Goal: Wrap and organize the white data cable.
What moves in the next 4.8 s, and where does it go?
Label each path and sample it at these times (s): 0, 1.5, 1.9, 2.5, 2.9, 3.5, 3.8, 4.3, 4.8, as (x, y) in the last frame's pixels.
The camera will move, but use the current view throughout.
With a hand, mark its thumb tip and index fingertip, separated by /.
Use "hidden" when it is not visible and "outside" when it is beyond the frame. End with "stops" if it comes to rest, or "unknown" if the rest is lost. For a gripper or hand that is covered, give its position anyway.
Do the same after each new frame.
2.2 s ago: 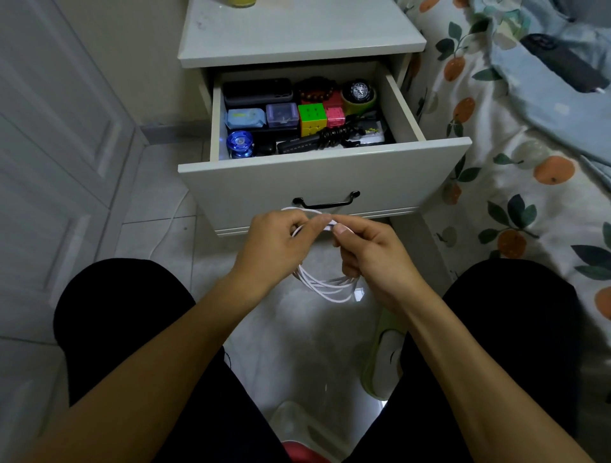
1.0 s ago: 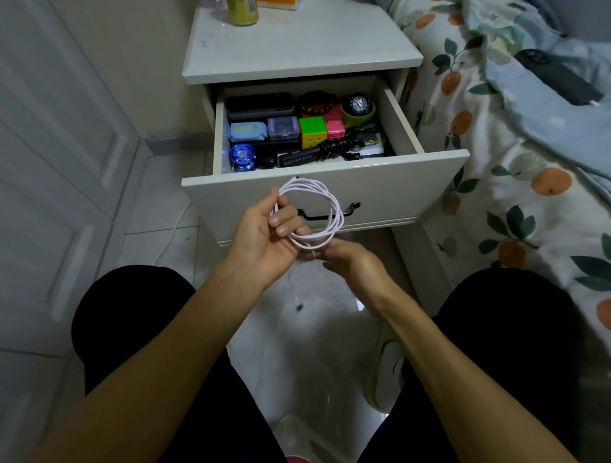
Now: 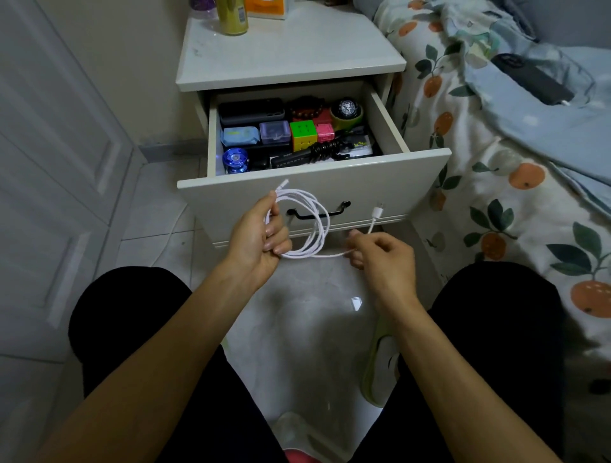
white data cable: (302, 224) (303, 221) (307, 213) (304, 224) (309, 232) (305, 241) (305, 248) (301, 255) (302, 241)
left hand: (273, 196)/(277, 212) (287, 190)/(292, 210) (298, 177)/(288, 204) (290, 192)/(290, 211) (304, 198)/(315, 226) (294, 198)/(304, 221) (289, 199)/(296, 222) (298, 207)/(304, 229) (281, 202)/(284, 220)
right hand: (350, 231)/(347, 240) (314, 198)/(309, 218) (315, 186)/(313, 203) (318, 208)/(322, 211) (325, 206)/(324, 204) (312, 206)/(316, 228) (307, 220)/(318, 236) (313, 226)/(307, 229) (365, 213)/(356, 210)

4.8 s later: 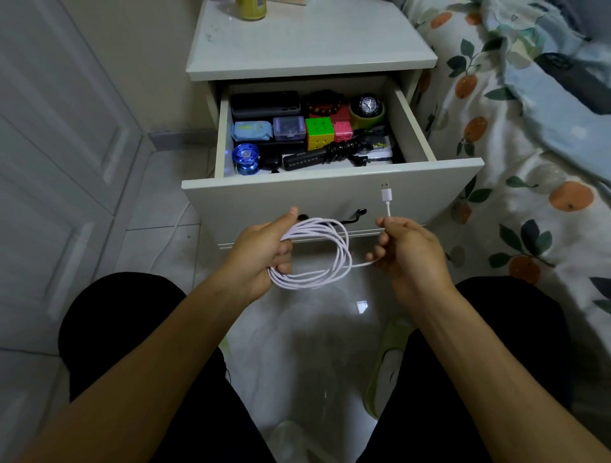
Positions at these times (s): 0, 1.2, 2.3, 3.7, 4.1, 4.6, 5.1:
white data cable: (313, 253) (332, 275) (330, 262) (337, 221) (303, 238) (295, 245) (291, 253)
left hand: (293, 209)/(295, 229) (330, 225)/(338, 237) (265, 193)/(276, 215) (309, 208)/(340, 219) (283, 194)/(292, 229) (276, 214)/(269, 231) (279, 210)/(277, 231)
right hand: (384, 226)/(375, 223) (349, 229)/(338, 234) (350, 231)/(343, 240) (378, 193)/(363, 219) (327, 216)/(310, 244) (329, 217)/(323, 214) (304, 226)/(299, 246)

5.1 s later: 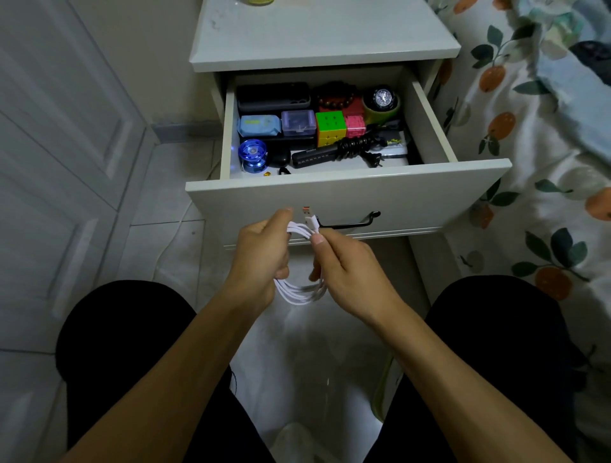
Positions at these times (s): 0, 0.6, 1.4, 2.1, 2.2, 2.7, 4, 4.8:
white data cable: (301, 263) (310, 268) (310, 252) (325, 253) (330, 257) (317, 251) (347, 249) (354, 178)
left hand: (288, 215)/(286, 239) (294, 212)/(300, 235) (287, 205)/(292, 213) (299, 217)/(319, 219) (303, 217)/(322, 219) (309, 220)/(326, 222) (313, 256)/(314, 241) (368, 176)/(340, 188)
right hand: (316, 234)/(310, 255) (323, 236)/(308, 251) (335, 239)/(319, 253) (344, 228)/(327, 232) (347, 226)/(333, 238) (324, 276)/(327, 221) (335, 274)/(339, 275) (350, 184)/(367, 177)

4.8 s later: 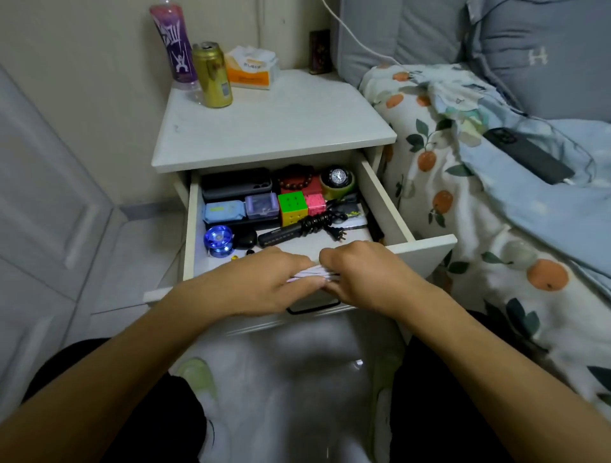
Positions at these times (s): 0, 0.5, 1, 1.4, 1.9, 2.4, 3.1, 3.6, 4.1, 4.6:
white data cable: (313, 274) (262, 217) (232, 215) (222, 200) (248, 202) (252, 189) (265, 183) (274, 186) (286, 194) (306, 244)
black velcro cable tie: (250, 252) (250, 252) (247, 258) (256, 233) (275, 225) (281, 218) (280, 204) (302, 213) (301, 222) (302, 273)
left hand: (325, 275)/(300, 288) (256, 225)/(242, 245) (228, 221)/(217, 243) (217, 207)/(216, 237) (249, 197)/(254, 220) (248, 181)/(254, 201) (264, 178)/(274, 203) (274, 185)/(282, 210) (284, 200)/(285, 228) (295, 256)/(290, 269)
right hand: (311, 277)/(326, 268) (288, 245)/(296, 230) (250, 253)/(252, 247) (263, 226)/(262, 232) (276, 226)/(284, 224) (303, 214)/(302, 204) (282, 217)/(284, 217) (316, 200)/(309, 207) (309, 205)/(311, 207) (305, 238)/(295, 239)

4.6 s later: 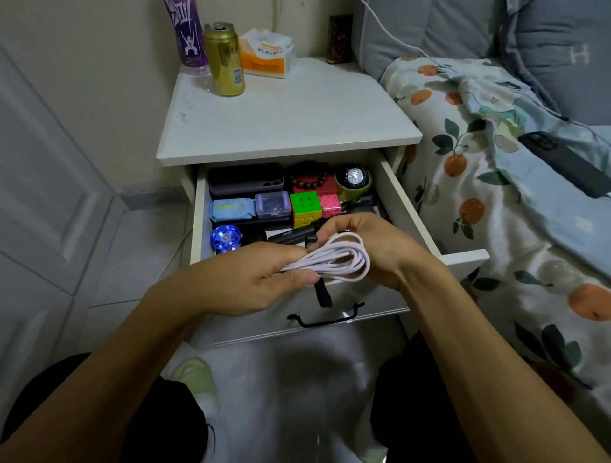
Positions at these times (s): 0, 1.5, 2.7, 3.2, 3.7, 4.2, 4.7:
white data cable: (329, 259) (301, 238) (297, 243) (298, 244) (304, 241) (299, 247) (307, 251)
black velcro cable tie: (322, 289) (303, 251) (300, 238) (300, 233) (306, 227) (298, 229) (306, 237)
left hand: (317, 273)/(310, 285) (309, 243)/(309, 222) (295, 238)/(302, 226) (296, 237)/(304, 229) (299, 226)/(305, 230) (294, 212)/(302, 212) (301, 218)/(309, 210)
right hand: (325, 248)/(316, 250) (313, 226)/(309, 221) (320, 248)/(306, 234) (302, 242)/(304, 233) (310, 232)/(311, 233) (300, 241)/(303, 241) (306, 237)/(312, 241)

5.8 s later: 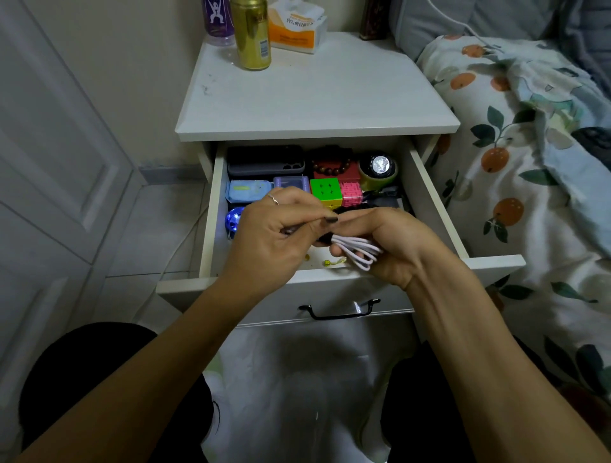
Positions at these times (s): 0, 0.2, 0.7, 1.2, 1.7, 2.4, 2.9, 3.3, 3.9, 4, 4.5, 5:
white data cable: (344, 246) (348, 246) (347, 243) (344, 239) (342, 239) (324, 230) (324, 233) (312, 238) (314, 227) (311, 231) (282, 235) (259, 205)
black velcro cable tie: (327, 229) (333, 233) (331, 237) (331, 231) (327, 233) (324, 230) (320, 235) (310, 238) (313, 228) (310, 232) (283, 235) (253, 208)
left hand: (326, 218)/(331, 208) (325, 227)/(334, 216) (320, 239)/(334, 225) (325, 238)/(331, 227) (319, 235)/(326, 214) (328, 238)/(333, 221) (321, 241)/(327, 229) (306, 239)/(310, 225) (307, 226)/(310, 228) (294, 234)/(300, 232) (264, 247)/(263, 225) (250, 221)/(249, 219)
right hand: (334, 239)/(319, 234) (345, 241)/(324, 232) (350, 240)/(328, 231) (338, 229)/(333, 224) (338, 228)/(332, 227) (334, 227)/(325, 220) (330, 233)/(323, 225) (339, 237)/(334, 229) (328, 231)/(331, 217) (326, 234)/(331, 223) (300, 236)/(307, 234) (282, 223)/(291, 237)

